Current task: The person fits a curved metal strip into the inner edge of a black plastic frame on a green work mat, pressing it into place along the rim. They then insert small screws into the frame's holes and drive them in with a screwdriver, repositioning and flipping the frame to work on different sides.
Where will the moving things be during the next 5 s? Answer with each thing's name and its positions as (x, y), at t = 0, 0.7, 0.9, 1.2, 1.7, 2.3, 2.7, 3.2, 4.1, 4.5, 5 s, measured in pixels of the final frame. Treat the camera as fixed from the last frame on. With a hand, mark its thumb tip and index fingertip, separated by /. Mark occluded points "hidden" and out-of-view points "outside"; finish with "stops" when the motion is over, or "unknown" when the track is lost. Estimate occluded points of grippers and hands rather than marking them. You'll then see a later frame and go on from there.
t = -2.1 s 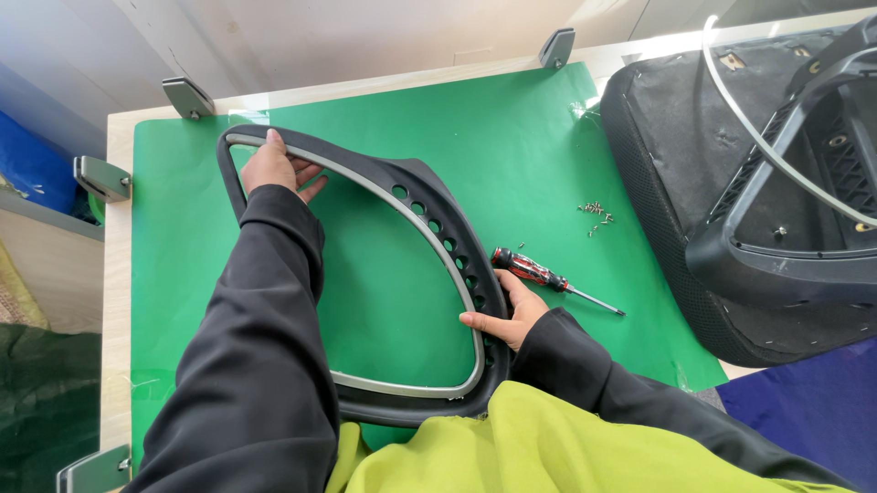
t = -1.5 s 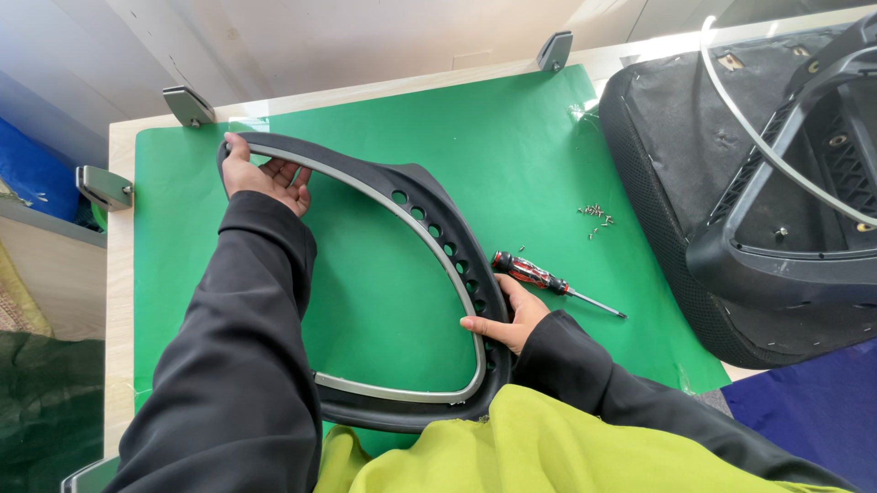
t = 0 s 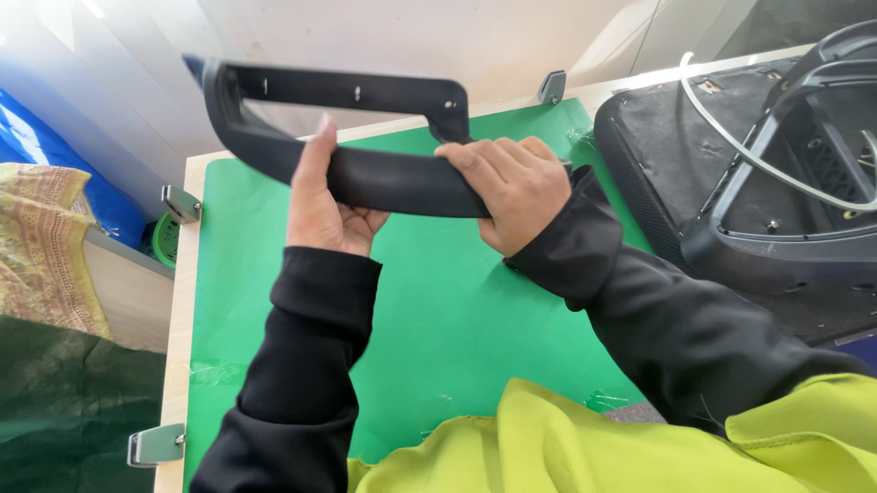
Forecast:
black plastic armrest frame: (370, 175) (384, 274) (388, 278) (388, 283) (381, 290) (357, 305) (353, 310) (335, 314) (348, 285) (346, 286) (355, 279)
red and black screwdriver: (554, 284) (554, 284) (554, 284) (554, 284) (551, 283) (551, 290) (556, 311) (602, 272) (557, 223) stops
left hand: (322, 125)/(358, 138) (377, 263)/(400, 251) (380, 275)/(402, 259) (383, 274)/(387, 276) (362, 277)/(374, 275) (345, 298)/(360, 295) (337, 301)/(345, 300) (323, 306)/(336, 306) (354, 274)/(357, 282) (355, 278)/(352, 288) (366, 272)/(364, 289)
right hand: (463, 203)/(445, 147) (475, 289)/(455, 246) (495, 273)/(512, 217) (545, 302)/(569, 259) (561, 310)/(560, 281) (565, 305)/(557, 282) (573, 323)/(561, 298) (614, 292)/(612, 269) (536, 261)/(529, 247) (537, 271)/(522, 259) (538, 268)/(530, 255)

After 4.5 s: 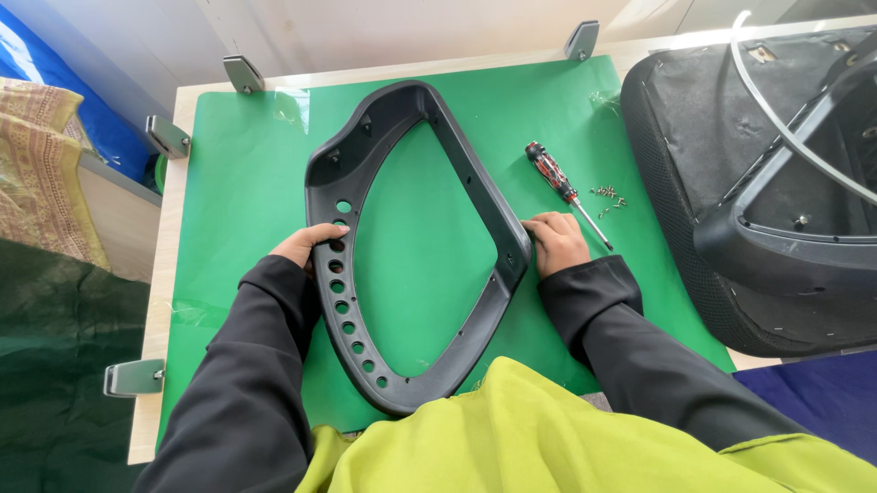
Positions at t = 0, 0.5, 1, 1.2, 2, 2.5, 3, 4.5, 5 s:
black plastic armrest frame: (333, 236) (344, 229) (342, 236) (344, 231) (346, 229) (347, 226) (343, 227) (355, 218) (353, 219)
small metal screw: hidden hidden hidden hidden (375, 277) (361, 290) (365, 284) hidden hidden
left hand: (342, 228)/(340, 238) (355, 223)/(353, 240) (350, 249)/(355, 265) (353, 255)/(358, 267) (352, 256)/(357, 263) (354, 254)/(357, 263) (329, 274)/(345, 261) (355, 245)/(352, 243) (353, 254)/(356, 252)
right hand: (536, 235)/(521, 221) (537, 232)/(531, 218) (538, 227)/(541, 223) (562, 205)/(565, 202) (388, 281)/(379, 273) (375, 297)/(364, 289) (375, 288)/(370, 274) (405, 297)/(394, 289) (397, 313)/(383, 283)

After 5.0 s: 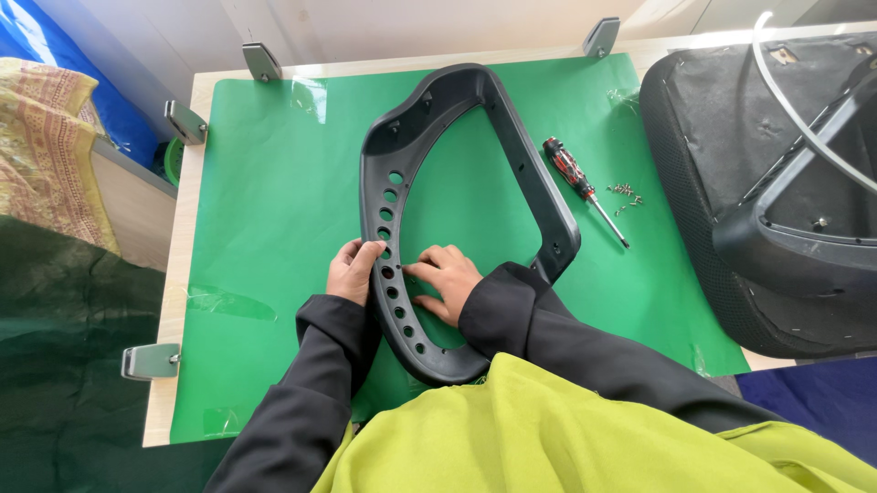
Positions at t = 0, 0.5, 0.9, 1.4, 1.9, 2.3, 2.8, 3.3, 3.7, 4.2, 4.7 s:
right hand: (421, 302)/(408, 271) (422, 284)/(419, 277) (406, 269)/(402, 263) (407, 267)/(404, 262) (406, 272)/(403, 264) (407, 274)/(406, 265) (406, 280)/(404, 269) (408, 280)/(406, 270) (414, 287)/(403, 271) (428, 281)/(413, 256) (406, 290)/(398, 285)

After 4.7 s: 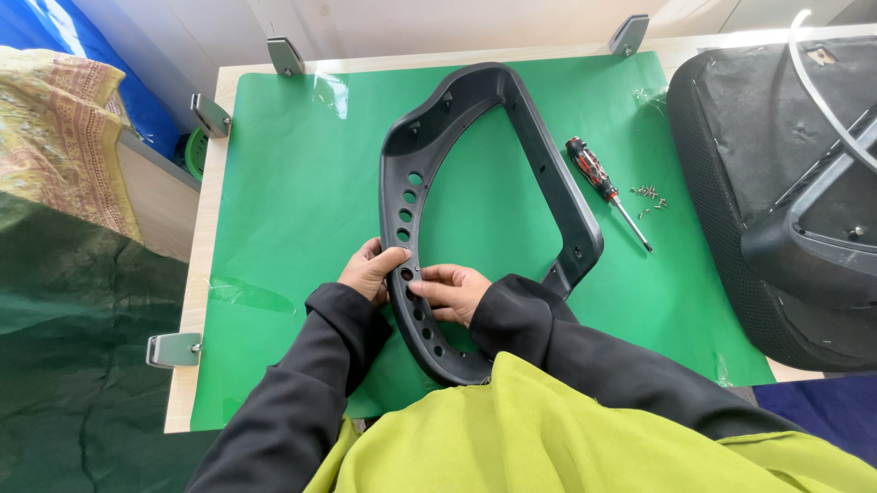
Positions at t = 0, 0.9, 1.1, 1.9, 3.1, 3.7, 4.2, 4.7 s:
left hand: (403, 251)/(402, 241) (402, 244)/(401, 240) (404, 246)/(401, 244) (389, 260)/(400, 262) (431, 257)/(415, 251) (421, 288)/(366, 260) (416, 295)/(365, 284) (409, 280)/(403, 271)
right hand: (421, 286)/(412, 281) (419, 286)/(417, 293) (424, 288)/(418, 297) (420, 286)/(419, 293) (426, 291)/(418, 282) (421, 281)/(415, 279) (416, 278)/(416, 276) (536, 222)/(531, 216)

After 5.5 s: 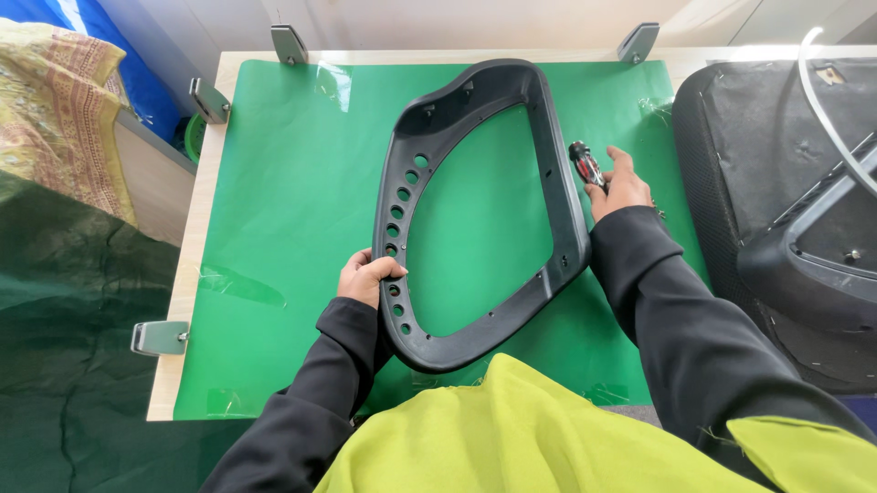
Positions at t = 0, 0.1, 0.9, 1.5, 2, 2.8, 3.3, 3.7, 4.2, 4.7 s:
red and black screwdriver: (598, 178) (600, 172) (524, 157) (464, 200) (462, 202) (459, 206) (454, 205) (433, 203) (418, 208) (417, 203)
right hand: (593, 189)/(615, 149) (597, 181)/(622, 137) (494, 158)/(595, 84) (442, 206)/(492, 144) (441, 208)/(485, 154) (443, 211)/(484, 156) (438, 213)/(474, 159) (442, 201)/(438, 137) (419, 187)/(414, 117) (425, 170)/(413, 125)

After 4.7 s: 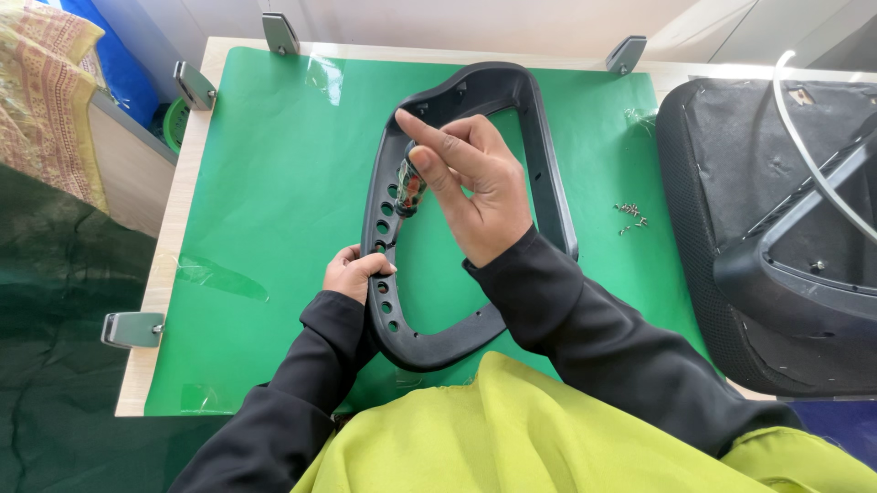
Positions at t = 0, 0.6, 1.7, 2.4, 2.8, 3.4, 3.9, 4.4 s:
red and black screwdriver: (408, 196) (405, 193) (414, 197) (391, 192) (357, 188) (368, 178) (389, 199) (402, 196)
small metal screw: (389, 245) (390, 242) (387, 242) (367, 240) (331, 237) (346, 230) hidden hidden
right hand: (418, 163)/(408, 117) (408, 164)/(393, 116) (402, 169)/(405, 123) (386, 155)/(381, 106) (375, 154)/(364, 98) (391, 144)/(376, 99) (379, 179)/(379, 124) (384, 204)/(378, 151)

